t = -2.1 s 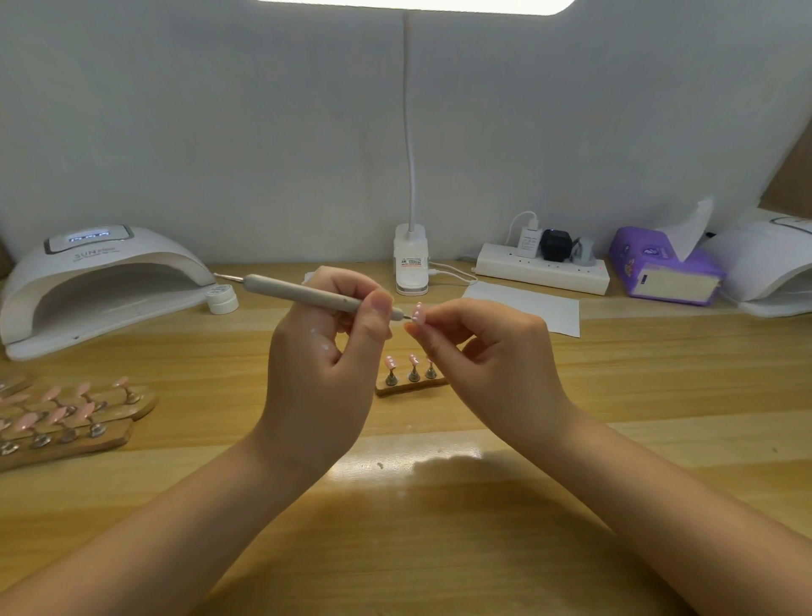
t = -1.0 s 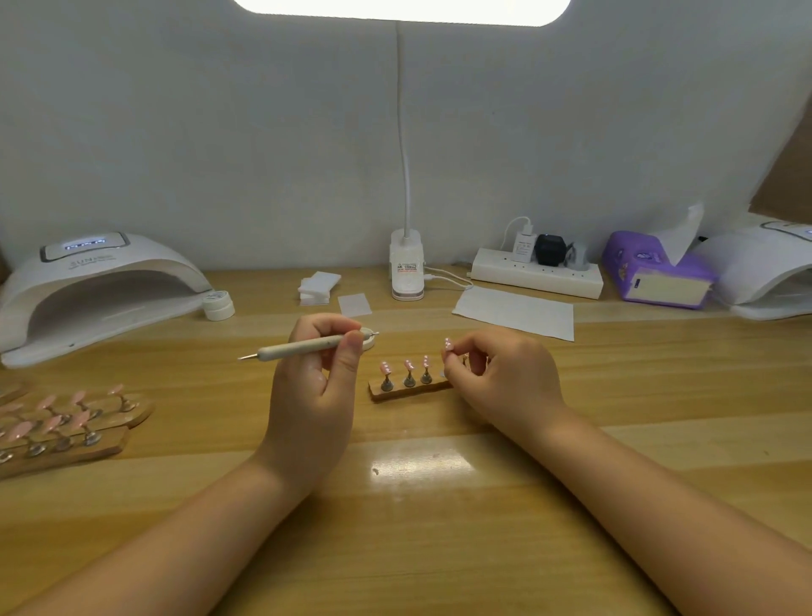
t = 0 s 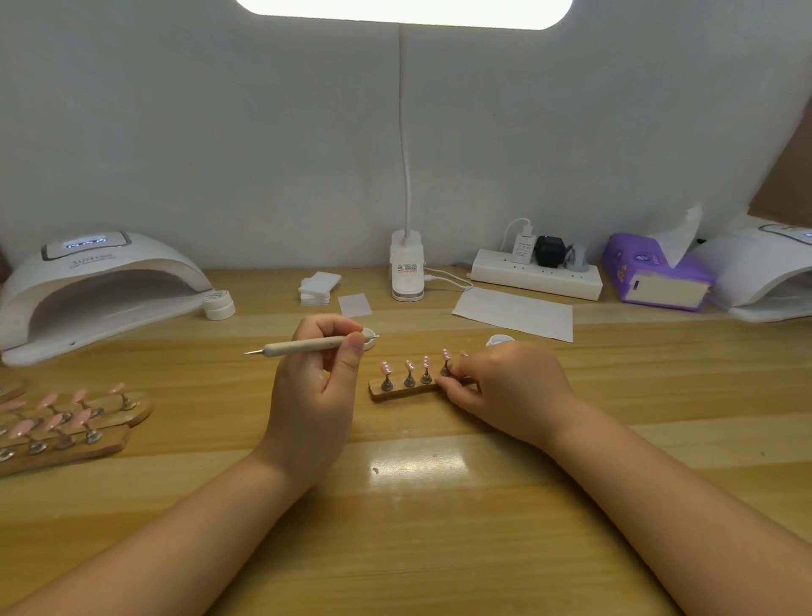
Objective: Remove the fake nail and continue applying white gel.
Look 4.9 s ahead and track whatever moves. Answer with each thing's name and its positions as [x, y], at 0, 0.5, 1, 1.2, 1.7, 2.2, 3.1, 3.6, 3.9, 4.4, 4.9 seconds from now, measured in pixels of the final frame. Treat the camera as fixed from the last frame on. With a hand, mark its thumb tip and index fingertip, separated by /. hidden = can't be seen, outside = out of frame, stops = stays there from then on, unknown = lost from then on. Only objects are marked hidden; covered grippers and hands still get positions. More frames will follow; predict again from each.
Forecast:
double-ended dotting tool: [313, 344] [314, 345] [315, 347] [317, 347] [315, 337] [312, 309] [314, 312] [283, 300] [284, 302] [303, 317] [309, 324]
pink fake nail on metal stand: [447, 362] [445, 362] [403, 366] stops
pink fake nail on metal stand: [464, 356] [463, 363] [422, 368] [422, 371] [434, 346] [415, 307] [412, 309] [415, 306] [420, 304] [423, 369] [424, 373]
wooden nail stand holder: [417, 387] [419, 386] [388, 385] stops
left hand: [360, 332]/[366, 332] [362, 333]/[367, 335] [363, 336]/[370, 338] [364, 336]/[372, 338] [367, 326]/[375, 327] [378, 291]/[385, 289] [383, 295]/[390, 295] [354, 275]/[362, 275] [355, 278]/[364, 277] [374, 296]/[380, 295] [374, 307]/[380, 305]
right hand: [436, 370]/[450, 376] [438, 375]/[475, 380] [415, 370]/[435, 382] [415, 366]/[417, 357] [428, 351]/[427, 354] [418, 314]/[410, 301] [419, 312]/[409, 301] [421, 312]/[413, 298] [420, 312]/[415, 298] [418, 367]/[423, 373] [435, 363]/[447, 355]

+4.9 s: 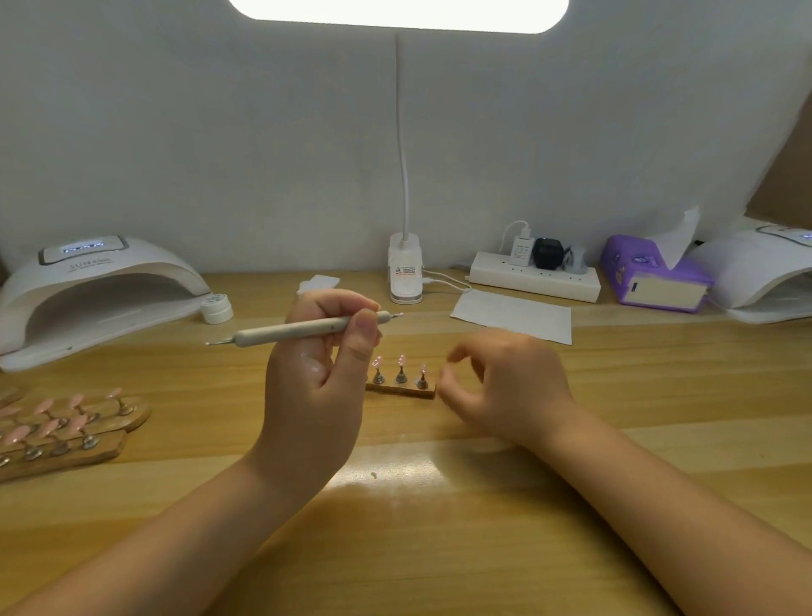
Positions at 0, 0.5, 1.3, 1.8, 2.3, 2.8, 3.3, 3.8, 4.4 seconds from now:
double-ended dotting tool: [306, 329] [318, 350] [322, 332] [335, 344] [341, 346] [329, 344] [336, 347] [320, 351] [315, 352]
small open jar of white gel: [501, 350] [502, 353] [439, 347] [413, 376] [410, 378] [411, 377] [410, 377] [412, 372] [413, 370]
left hand: [371, 311]/[378, 309] [373, 338]/[379, 338] [377, 323]/[383, 331] [380, 349]/[380, 357] [386, 355]/[385, 364] [375, 346]/[375, 353] [379, 350]/[379, 358] [366, 350]/[370, 344] [363, 347]/[366, 344]
right hand: [433, 366]/[445, 358] [468, 365]/[499, 320] [420, 374]/[437, 339] [402, 401]/[413, 373] [400, 401]/[407, 370] [398, 402]/[405, 368] [397, 400]/[404, 367] [394, 397]/[405, 363] [394, 394]/[412, 365]

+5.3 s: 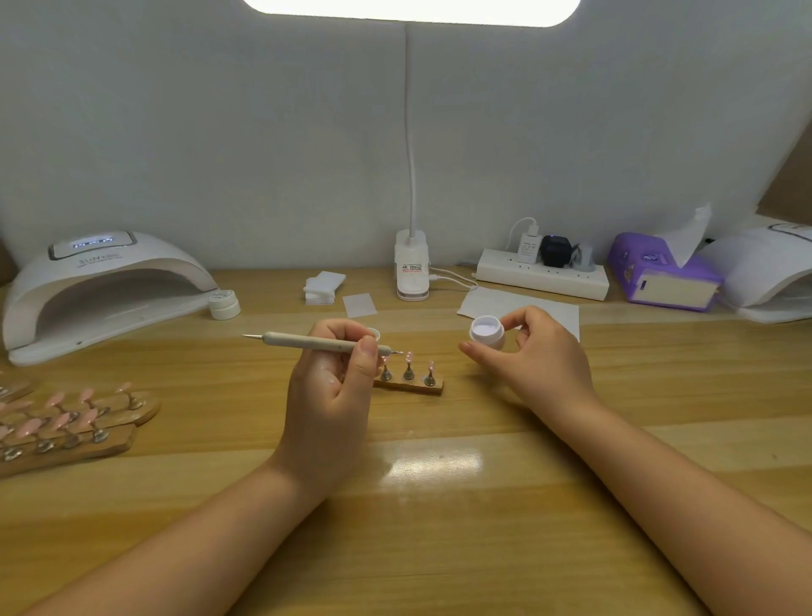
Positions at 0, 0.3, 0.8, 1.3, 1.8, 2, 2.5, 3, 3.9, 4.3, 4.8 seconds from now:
double-ended dotting tool: [324, 344] [324, 344] [323, 344] [326, 344] [326, 335] [318, 316] [311, 304] stops
pink fake nail on metal stand: [430, 373] [430, 373] [430, 373] [430, 369] [447, 323] [445, 311] [413, 310] stops
small open jar of white gel: [487, 333] [482, 350] [482, 344] [482, 344] hidden hidden hidden hidden hidden hidden hidden
left hand: [370, 339]/[375, 341] [370, 339]/[378, 341] [370, 338]/[375, 340] [373, 339]/[378, 341] [383, 326]/[387, 326] [380, 304]/[387, 303] [376, 289]/[390, 286] [376, 289]/[390, 287] [378, 292]/[392, 292] stops
right hand: [462, 339]/[498, 326] [464, 354]/[490, 343] [433, 378]/[447, 381] [425, 368]/[420, 361] [442, 335]/[442, 332] [442, 323]/[439, 316] [426, 319]/[416, 312] [434, 311]/[421, 301] stops

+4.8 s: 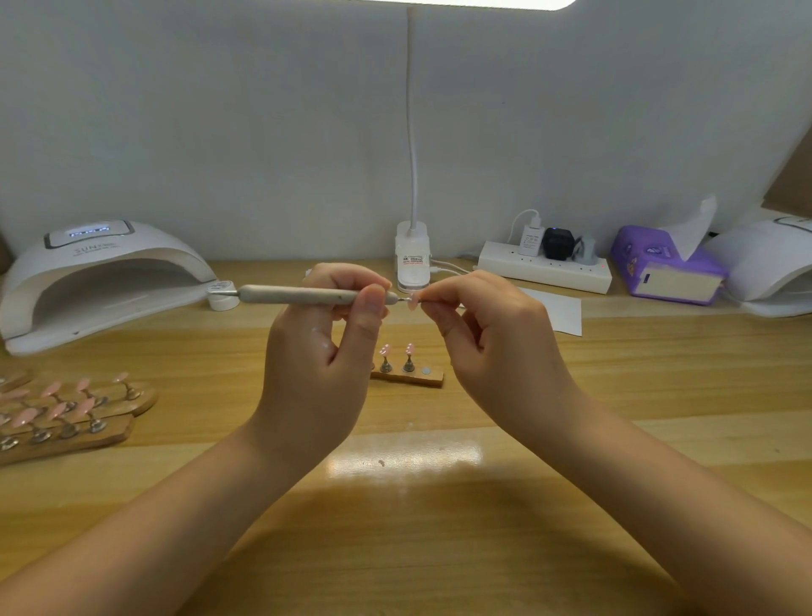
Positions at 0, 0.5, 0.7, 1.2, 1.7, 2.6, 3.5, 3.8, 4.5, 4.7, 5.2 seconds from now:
double-ended dotting tool: [312, 296] [287, 280] [303, 304] [319, 314] [326, 329] [316, 304] [311, 297] [312, 298] [315, 313] stops
pink fake nail on metal stand: [414, 302] [424, 291] [426, 289] [428, 286] [427, 286] [426, 287] [425, 288] stops
left hand: [376, 281]/[389, 283] [357, 265]/[370, 263] [378, 281]/[394, 277] [387, 286]/[407, 282] [386, 300]/[404, 294] [376, 275]/[387, 281] [366, 274]/[380, 283] [369, 272]/[383, 281] [372, 290]/[386, 281] stops

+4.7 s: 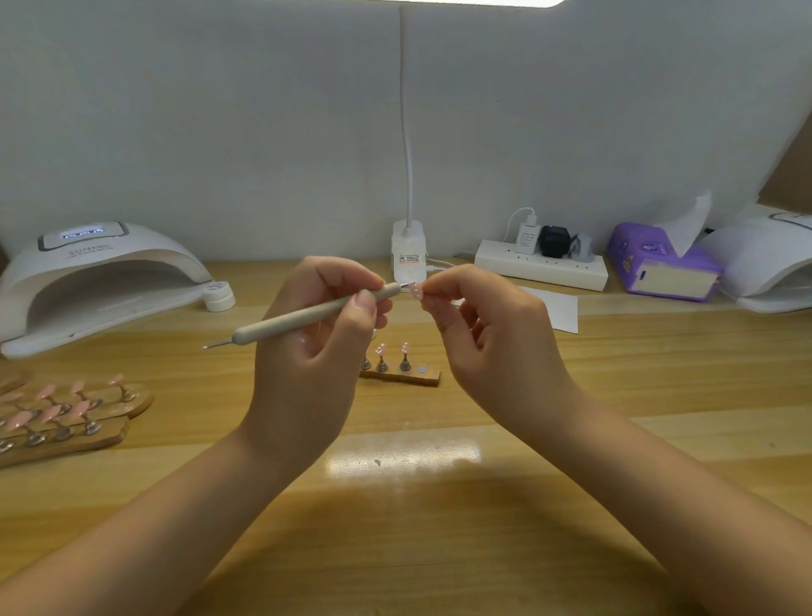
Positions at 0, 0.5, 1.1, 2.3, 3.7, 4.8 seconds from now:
double-ended dotting tool: [310, 315] [310, 314] [317, 340] [333, 353] [357, 353] [344, 336]
pink fake nail on metal stand: [417, 291] [418, 292] [434, 326] [421, 369] stops
left hand: [368, 293]/[383, 285] [367, 291]/[382, 286] [367, 316]/[371, 309] [378, 333]/[379, 325] [400, 339]/[411, 346] [371, 320]/[393, 335]
right hand: [430, 296]/[423, 288] [432, 295]/[424, 289] [429, 334]/[426, 333] [438, 347]/[447, 341] [425, 375]/[452, 350] [421, 372]/[450, 345]

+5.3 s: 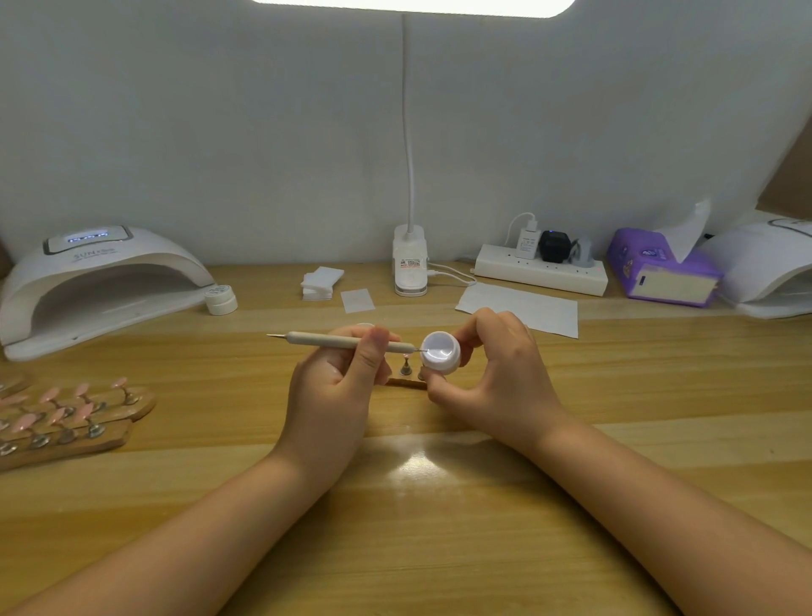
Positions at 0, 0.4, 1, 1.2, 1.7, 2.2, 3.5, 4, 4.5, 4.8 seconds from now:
small open jar of white gel: [440, 352] [439, 351] [438, 352] [438, 353] [437, 354] [436, 352] [468, 350] [466, 343] stops
left hand: [374, 327]/[395, 342] [379, 326]/[400, 341] [397, 341]/[408, 350] [398, 342]/[409, 353] [381, 329]/[398, 336] [383, 325]/[394, 335] [380, 340]/[393, 327] stops
right hand: [424, 374]/[453, 349] [423, 373]/[451, 347] [426, 376]/[450, 349] [427, 377]/[452, 350] [421, 375]/[450, 352] [419, 372]/[450, 355] [458, 358]/[480, 327] [425, 364]/[435, 365] [419, 367]/[412, 363] [424, 364]/[417, 364]

